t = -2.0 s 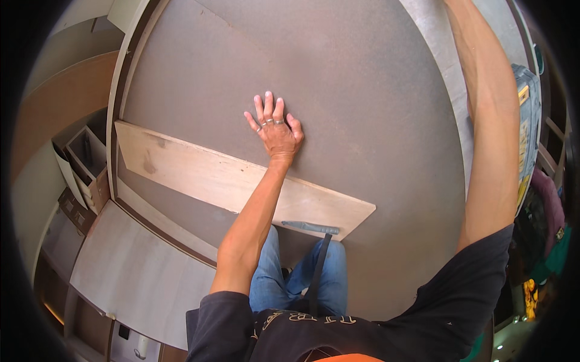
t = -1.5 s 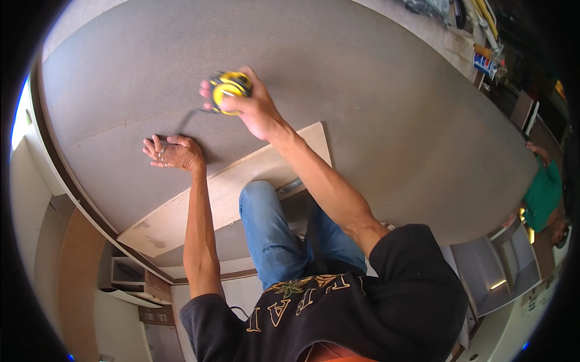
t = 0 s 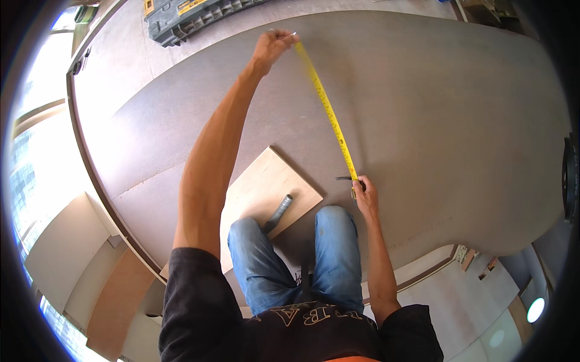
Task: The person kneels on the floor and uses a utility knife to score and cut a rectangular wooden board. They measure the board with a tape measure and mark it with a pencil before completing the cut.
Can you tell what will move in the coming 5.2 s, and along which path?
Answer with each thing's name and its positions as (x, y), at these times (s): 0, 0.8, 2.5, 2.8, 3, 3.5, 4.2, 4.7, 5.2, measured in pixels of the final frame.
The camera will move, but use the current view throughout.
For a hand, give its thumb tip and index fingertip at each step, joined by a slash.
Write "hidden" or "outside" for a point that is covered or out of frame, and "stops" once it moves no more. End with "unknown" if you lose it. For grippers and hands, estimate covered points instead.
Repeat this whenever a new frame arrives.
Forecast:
yellow tape measure: (358, 188) (363, 158) stops
orange pencil: hidden hidden hidden (474, 163) (384, 136) (354, 130) stops
left hand: (297, 38)/(294, 38) (333, 33)/(328, 20) (339, 40)/(329, 16) (340, 40)/(332, 16) (336, 38)/(329, 15) (336, 38)/(330, 16) unknown
right hand: (354, 181)/(355, 182) (362, 155)/(362, 159) unknown

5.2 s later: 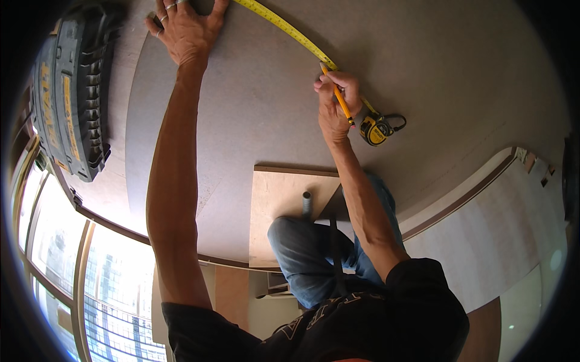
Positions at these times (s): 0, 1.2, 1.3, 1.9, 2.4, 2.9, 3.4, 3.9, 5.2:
yellow tape measure: (375, 130) (378, 131) (375, 133) (409, 170) (427, 186) (428, 200) stops
orange pencil: (337, 93) (387, 128) (383, 129) (419, 164) (430, 186) (498, 327) outside hidden hidden
left hand: outside (219, 28)/(182, 9) (217, 38)/(180, 19) (314, 167)/(300, 154) (254, 214)/(242, 205) (333, 255)/(328, 250) (337, 256)/(334, 253) (289, 250)/(283, 247) (258, 252)/(260, 246)
right hand: (320, 81)/(327, 75) (361, 127)/(382, 111) (361, 130)/(381, 113) (402, 167)/(419, 151) (423, 180)/(435, 185) (497, 312)/(498, 309) (457, 361)/outside outside (308, 110)/(320, 88)

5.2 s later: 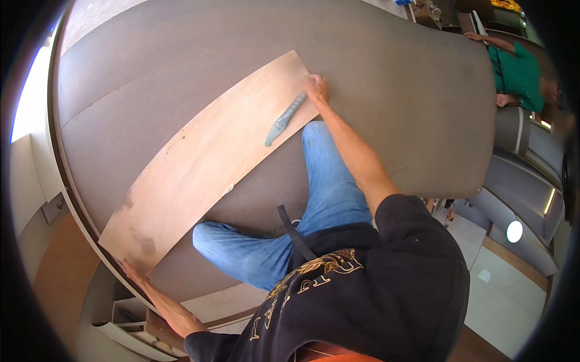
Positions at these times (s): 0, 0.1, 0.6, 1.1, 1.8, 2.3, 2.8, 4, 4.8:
rectangular plywood board: (207, 158) (211, 144) (264, 105) (261, 99) (277, 95) (261, 101) (249, 106) (273, 101) (253, 96)
gray utility knife: (285, 119) (285, 119) (285, 119) (285, 119) (285, 119) (285, 119) (285, 119) (285, 119) (349, 80)
left hand: (120, 256)/(123, 256) (113, 245)/(116, 246) (109, 171)/(110, 177) (124, 154)/(121, 161) (121, 158)/(121, 162) (119, 159)/(115, 165) (129, 153)/(124, 158) (124, 157)/(124, 161) (178, 101)/(161, 104)
right hand: (304, 78)/(311, 77) (319, 73)/(323, 73) (365, 86)/(366, 86) (373, 86)/(371, 86) (373, 83)/(372, 83) (376, 86)/(374, 85) (376, 83)/(375, 84) (374, 86)/(373, 85) (357, 104)/(352, 93)

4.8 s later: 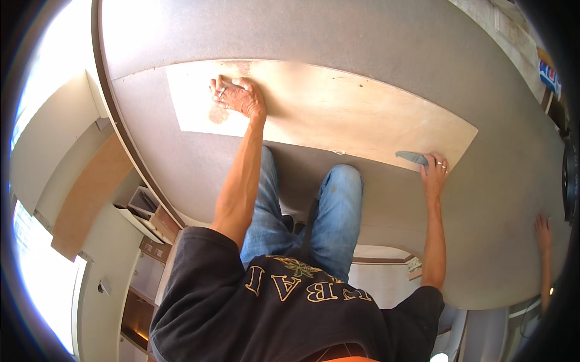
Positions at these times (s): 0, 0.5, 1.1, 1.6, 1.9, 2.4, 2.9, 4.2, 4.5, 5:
gray utility knife: (419, 159) (405, 112) (276, 15) (265, 19) (269, 20) (287, 105) (289, 58) (323, 65) (378, 79) (450, 111)
left hand: (236, 81)/(219, 78) (245, 82)/(227, 78) (248, 86)/(229, 80) (248, 83)/(231, 77) (251, 82)/(234, 75) (253, 82)/(236, 79) (250, 83)/(232, 77) (243, 79)/(225, 73) (238, 78)/(218, 77) (240, 77)/(223, 73)
right hand: (425, 167)/(428, 155) (397, 114)/(400, 113) (276, 2)/(280, 4) (263, 16)/(266, 16) (268, 16)/(272, 17) (284, 106)/(287, 108) (298, 64)/(301, 55) (340, 73)/(343, 65) (297, 61)/(300, 51) (448, 115)/(450, 107)

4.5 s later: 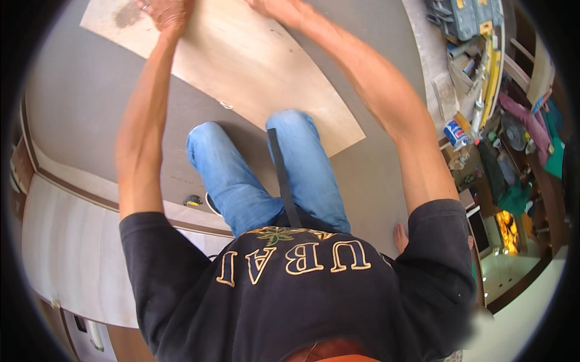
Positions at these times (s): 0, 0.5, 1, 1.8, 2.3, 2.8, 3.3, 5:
gray utility knife: (312, 54) (354, 111) outside outside (356, 116) outside (356, 116) outside
right hand: outside (349, 113)/(354, 108) (257, 2)/outside outside (359, 127)/(362, 126) outside (356, 125)/(361, 120) outside

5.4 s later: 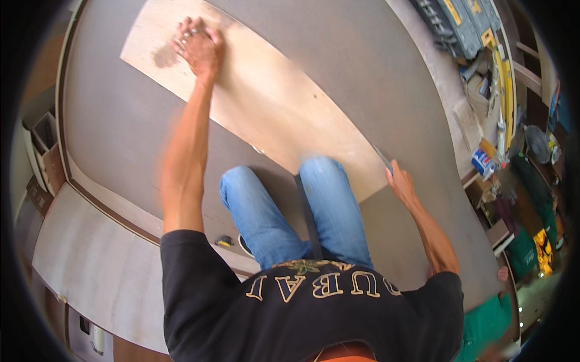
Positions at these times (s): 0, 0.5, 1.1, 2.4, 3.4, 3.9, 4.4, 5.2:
gray utility knife: (385, 161) (240, 9) (363, 130) (241, 8) (255, 24) (369, 162) (266, 142) (266, 142)
left hand: (212, 30)/(202, 18) (219, 31)/(210, 18) (213, 30)/(205, 17) (223, 29)/(213, 16) (218, 31)/(208, 18) (211, 30)/(202, 19) (188, 19)/(182, 9) (193, 28)/(186, 13)
right hand: (384, 167)/(389, 164) (251, 22)/(261, 18) (364, 138)/(368, 134) (249, 18)/(259, 16) (268, 35)/(275, 33) (366, 163)/(370, 157) (313, 22)/(316, 10) outside

